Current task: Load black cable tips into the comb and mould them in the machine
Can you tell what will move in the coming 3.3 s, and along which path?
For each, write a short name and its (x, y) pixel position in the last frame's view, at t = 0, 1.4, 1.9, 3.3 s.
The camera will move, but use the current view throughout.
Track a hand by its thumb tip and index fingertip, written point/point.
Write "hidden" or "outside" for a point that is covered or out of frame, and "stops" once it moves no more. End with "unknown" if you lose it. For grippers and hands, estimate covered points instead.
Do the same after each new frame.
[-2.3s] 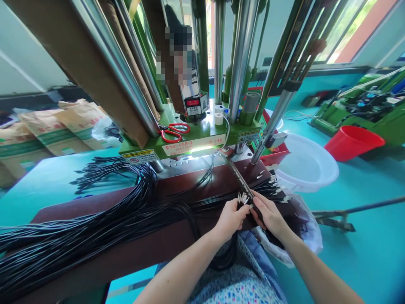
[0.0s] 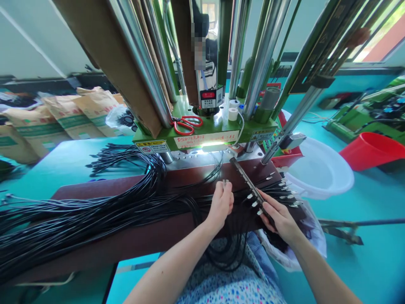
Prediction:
metal comb bar: (252, 187) (244, 192) (243, 191) (238, 196)
left hand: (232, 183)/(229, 191) (232, 190)/(226, 195) (233, 191)/(228, 196) (225, 187)/(222, 195)
right hand: (263, 202)/(257, 190) (260, 207)/(251, 195) (260, 206)/(251, 195) (255, 214)/(246, 198)

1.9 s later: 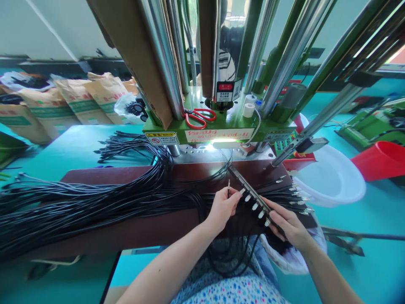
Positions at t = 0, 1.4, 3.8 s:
metal comb bar: (252, 193) (248, 198) (235, 179)
bunch of black cables: (240, 236) (237, 233) (239, 199)
bunch of black cables: (221, 172) (221, 172) (226, 161)
left hand: (243, 192)/(237, 196) (234, 187)/(231, 195) (235, 152)/(231, 153)
right hand: (270, 211)/(260, 198) (264, 218)/(254, 200) unknown

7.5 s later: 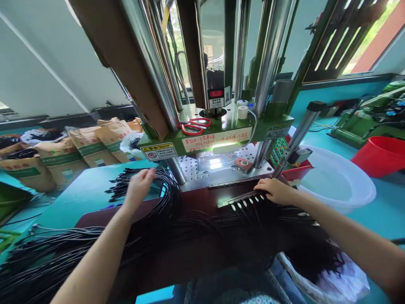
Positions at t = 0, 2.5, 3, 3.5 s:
bunch of black cables: (252, 218) (234, 180) stops
left hand: (155, 170)/(156, 179) (206, 164)/(208, 161) unknown
right hand: (268, 193)/(255, 191) (232, 155)/(232, 155) (227, 156)/(226, 155) (226, 153)/(223, 154)

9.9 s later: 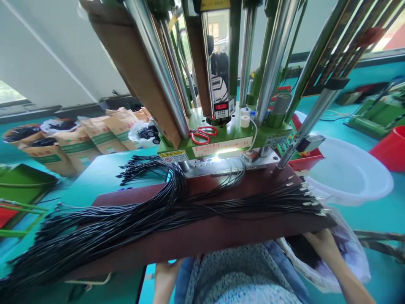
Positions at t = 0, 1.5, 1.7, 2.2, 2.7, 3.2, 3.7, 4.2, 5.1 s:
metal comb bar: (226, 172) (226, 172) (226, 172) (226, 172) (226, 172) (226, 172) (226, 172) (226, 172) (236, 174)
bunch of black cables: hidden (259, 203) (277, 230) (289, 223) (284, 226) (289, 234) (284, 235) (284, 240) (248, 223)
left hand: (183, 250)/(178, 246) (241, 211)/(240, 213) (240, 244)/(242, 244) (295, 217)/(290, 224) (280, 208)/(274, 211) (286, 216)/(288, 221) (299, 228)/(298, 238) (297, 220)/(296, 232) (256, 197)/(251, 203)
right hand: (301, 226)/(304, 223) (299, 191)/(285, 182) (297, 195)/(281, 194) (298, 200)/(287, 194) (297, 197)/(284, 190) (291, 202)/(274, 195) (294, 199)/(276, 184) (268, 200)/(254, 205) (261, 177)/(254, 173)

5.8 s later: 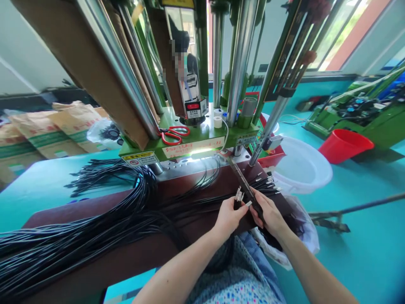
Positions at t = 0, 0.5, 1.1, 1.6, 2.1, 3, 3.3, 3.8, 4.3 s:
metal comb bar: (244, 184) (242, 186) (242, 184) (241, 183) (238, 188) (237, 189) (236, 189) (238, 184) (235, 189)
bunch of black cables: (232, 230) (230, 234) (231, 236) (231, 237) (230, 239) (228, 238) (228, 238) (227, 235) (228, 232)
left hand: (250, 204)/(244, 207) (243, 198)/(239, 202) (244, 202)/(239, 204) (239, 195)/(237, 200) (240, 197)/(236, 201) (232, 191)/(228, 197) (232, 192)/(228, 198) (210, 183)/(216, 189) (225, 192)/(220, 201)
right hand: (255, 193)/(246, 186) (251, 197)/(245, 188) (252, 195)/(246, 188) (250, 198)/(246, 189) (249, 200)/(243, 191) stops

